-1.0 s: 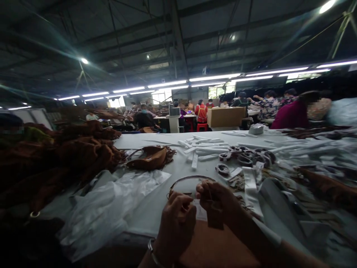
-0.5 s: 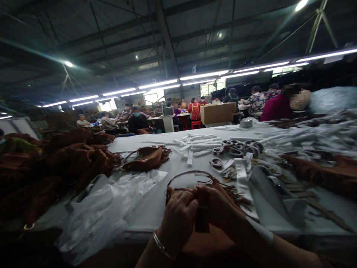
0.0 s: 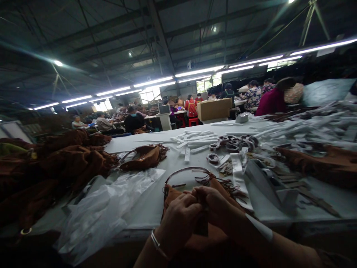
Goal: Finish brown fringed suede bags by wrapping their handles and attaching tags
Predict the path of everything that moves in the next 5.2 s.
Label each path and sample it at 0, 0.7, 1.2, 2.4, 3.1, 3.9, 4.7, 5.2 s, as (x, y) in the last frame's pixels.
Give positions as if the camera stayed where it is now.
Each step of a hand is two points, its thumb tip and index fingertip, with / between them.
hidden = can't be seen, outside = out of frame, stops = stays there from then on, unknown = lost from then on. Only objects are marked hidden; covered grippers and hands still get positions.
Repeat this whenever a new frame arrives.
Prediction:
brown fringed suede bag: (198, 231) (198, 231) (198, 231) (187, 209) (185, 207) (184, 209) (183, 209) (183, 212)
hang tag with string: (201, 225) (203, 203) (186, 206) hidden (173, 187) (169, 183) (163, 188) (163, 189)
left hand: (204, 211)/(205, 212) (177, 182)/(178, 189) (186, 186)/(187, 189) (163, 182)/(165, 187) (158, 181)/(159, 182) (159, 184)/(159, 186) (160, 185)/(158, 189) (161, 184)/(159, 190)
right hand: (191, 193)/(195, 197) (201, 198)/(201, 206) (182, 184)/(178, 181) (167, 183)/(168, 186) (168, 184)/(169, 185) (165, 180)/(162, 181) (160, 187)/(161, 188) (161, 186)/(160, 188)

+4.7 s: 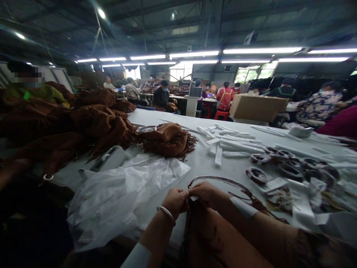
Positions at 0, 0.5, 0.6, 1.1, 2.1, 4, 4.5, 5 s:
brown fringed suede bag: (218, 240) (215, 243) (215, 243) (216, 237) (234, 245) hidden hidden outside
hang tag with string: (195, 198) (195, 200) (195, 200) (196, 189) hidden hidden hidden hidden
coiled strap wrapped in white paper: (257, 175) (257, 175) (257, 175) (257, 175) (257, 175) (256, 170) (255, 165) outside
left hand: (192, 193)/(187, 197) (192, 192)/(189, 199) (192, 192)/(189, 198) (185, 189)/(185, 194) (162, 188)/(155, 182) unknown
right hand: (190, 194)/(192, 197) (192, 194)/(191, 196) (191, 194)/(191, 196) (194, 185)/(193, 186) (243, 185)/(241, 176) (270, 179)/(262, 177) (290, 173)/(280, 161) outside

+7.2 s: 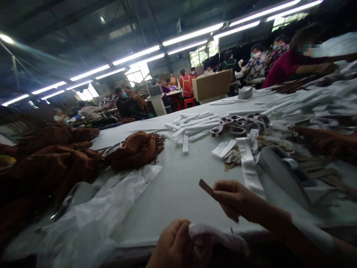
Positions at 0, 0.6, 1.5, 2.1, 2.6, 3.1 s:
brown fringed suede bag: (215, 257) outside outside hidden hidden hidden
small tan paper strip: (209, 189) (220, 263) (210, 254) hidden hidden hidden
left hand: (191, 222)/(196, 233) (201, 240)/(187, 219) outside outside outside outside
right hand: (209, 194)/(214, 202) outside outside outside outside outside

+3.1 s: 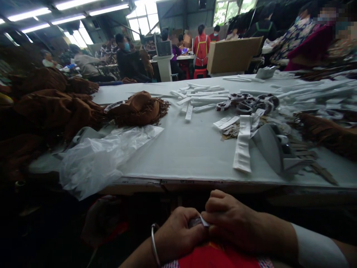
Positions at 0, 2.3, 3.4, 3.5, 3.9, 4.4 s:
brown fringed suede bag: hidden (224, 150) (210, 164) (209, 164) (216, 168) (218, 172)
left hand: (211, 230)/(202, 237) (217, 86)/(211, 96) (213, 117)/(216, 120) (213, 117)/(217, 120) (219, 115)/(221, 118) (229, 99)/(222, 111)
right hand: (208, 232)/(206, 229) (293, 174)/(296, 181) (232, 98)/(224, 120) (232, 97)/(224, 122) (234, 100)/(221, 121) (233, 100)/(222, 113)

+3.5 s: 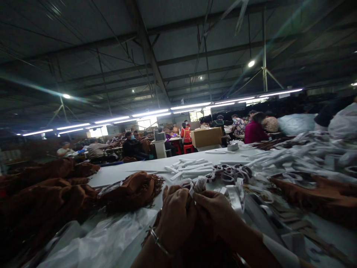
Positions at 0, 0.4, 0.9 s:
left hand: (190, 203)/(192, 205) (192, 201)/(194, 203) (191, 194)/(191, 200)

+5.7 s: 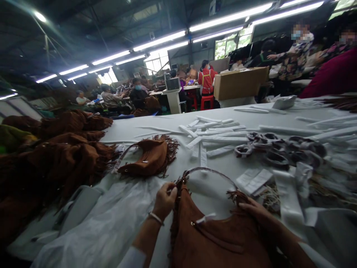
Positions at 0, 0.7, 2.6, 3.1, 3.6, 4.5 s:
brown fringed suede bag: (218, 240) hidden outside outside outside outside

